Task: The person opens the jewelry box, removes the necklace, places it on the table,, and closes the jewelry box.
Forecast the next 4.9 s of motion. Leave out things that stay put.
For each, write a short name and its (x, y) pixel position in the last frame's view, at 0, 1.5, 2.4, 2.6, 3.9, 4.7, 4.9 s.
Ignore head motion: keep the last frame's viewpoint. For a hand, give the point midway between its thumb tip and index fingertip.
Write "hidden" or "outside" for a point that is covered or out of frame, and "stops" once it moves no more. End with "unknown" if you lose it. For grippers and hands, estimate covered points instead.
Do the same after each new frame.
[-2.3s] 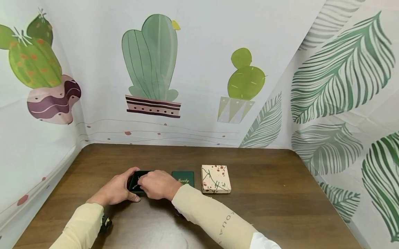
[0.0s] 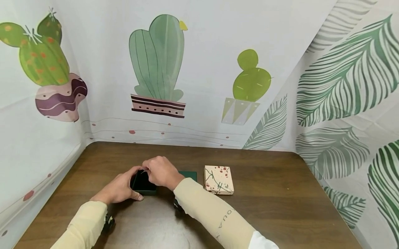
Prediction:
silver pendant necklace: (144, 184) (144, 184) (144, 184) (144, 184) (149, 174) (150, 169) (150, 168)
black velvet insert pad: (143, 181) (143, 181) (143, 181) (143, 181) (147, 172) (149, 166) (149, 166)
left hand: (145, 185) (145, 185) (145, 185) (145, 185) (143, 183) (137, 163) (139, 162)
right hand: (147, 172) (146, 183) (157, 170) (157, 172) (158, 166) (161, 159) (161, 159)

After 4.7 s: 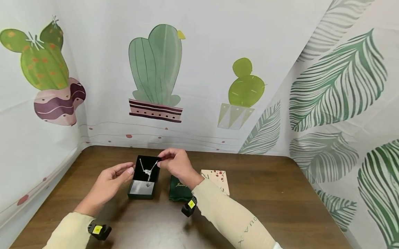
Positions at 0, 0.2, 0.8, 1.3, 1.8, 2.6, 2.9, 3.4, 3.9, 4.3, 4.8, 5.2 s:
silver pendant necklace: (148, 171) (147, 170) (146, 170) (139, 162) (142, 162) (147, 161) (147, 158) (148, 155) (149, 153) (148, 151) (148, 150) (151, 148)
black velvet insert pad: (147, 169) (146, 168) (143, 168) (142, 169) (144, 172) (145, 172) (146, 172) (146, 173) (146, 174) (146, 176) (146, 176) (146, 180)
left hand: (134, 167) (136, 166) (138, 168) (138, 167) (138, 170) (139, 171) (139, 171) (139, 172) (139, 173) (138, 174) (137, 175) (139, 179)
right hand: (158, 162) (158, 162) (146, 171) (147, 170) (146, 160) (145, 156) (146, 153) (148, 148) (147, 142) (147, 138) (147, 135) (152, 129)

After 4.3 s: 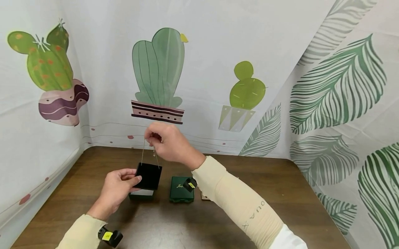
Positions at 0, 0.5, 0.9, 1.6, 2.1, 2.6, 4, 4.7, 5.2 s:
silver pendant necklace: (150, 152) (150, 150) (153, 149) (160, 151) (163, 150) (164, 149) (167, 149) (167, 152) (164, 161)
black velvet insert pad: (148, 176) (148, 177) (148, 180) (146, 181) (147, 181) (147, 183) (135, 177) (132, 179) (131, 180)
left hand: (139, 175) (139, 175) (140, 179) (138, 182) (139, 182) (139, 183) (126, 177) (123, 178) (122, 180)
right hand: (149, 139) (150, 136) (154, 130) (163, 124) (166, 124) (168, 121) (166, 128) (167, 130) (165, 155)

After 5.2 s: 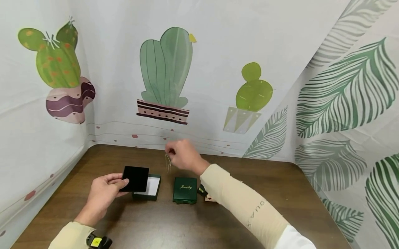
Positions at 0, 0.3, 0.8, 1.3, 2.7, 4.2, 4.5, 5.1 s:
silver pendant necklace: (169, 161) (166, 176) (168, 179) (167, 185) (162, 205) stops
black velvet insert pad: (135, 179) (136, 179) (139, 180) (141, 179) (149, 182) (157, 179) (156, 180) (150, 183)
left hand: (126, 179) (127, 179) (131, 179) (133, 179) (143, 181) (144, 185) stops
right hand: (169, 155) (169, 179) (165, 207) (161, 222) (153, 185) (159, 185) (156, 187) (150, 188)

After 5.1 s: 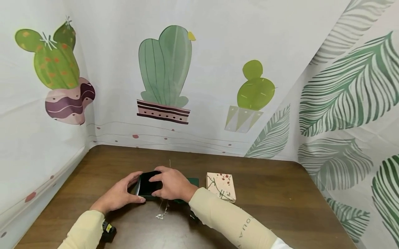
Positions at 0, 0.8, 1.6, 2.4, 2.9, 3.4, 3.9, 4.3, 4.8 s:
black velvet insert pad: (152, 183) (146, 184) (146, 185) stops
green jewelry box lid: (191, 185) (191, 185) (191, 185) (191, 185) (191, 185) (191, 185) (191, 185) (191, 185) (180, 191)
right hand: (151, 188) (147, 189) (151, 185) (152, 188) (152, 189) (151, 190) (157, 188) (168, 188) (182, 190)

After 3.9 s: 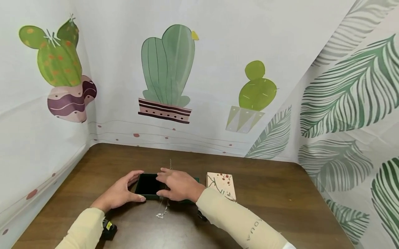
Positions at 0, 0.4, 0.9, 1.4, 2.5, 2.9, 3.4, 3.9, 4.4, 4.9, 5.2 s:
green jewelry box lid: (193, 182) (193, 182) (184, 189) (186, 189) (171, 183) (164, 182) (155, 182) (150, 184) (143, 187) (141, 187) (141, 185)
right hand: (158, 187) (169, 187) (183, 189) (187, 191) (174, 184) (168, 184) (160, 184) (154, 185) (149, 187) stops

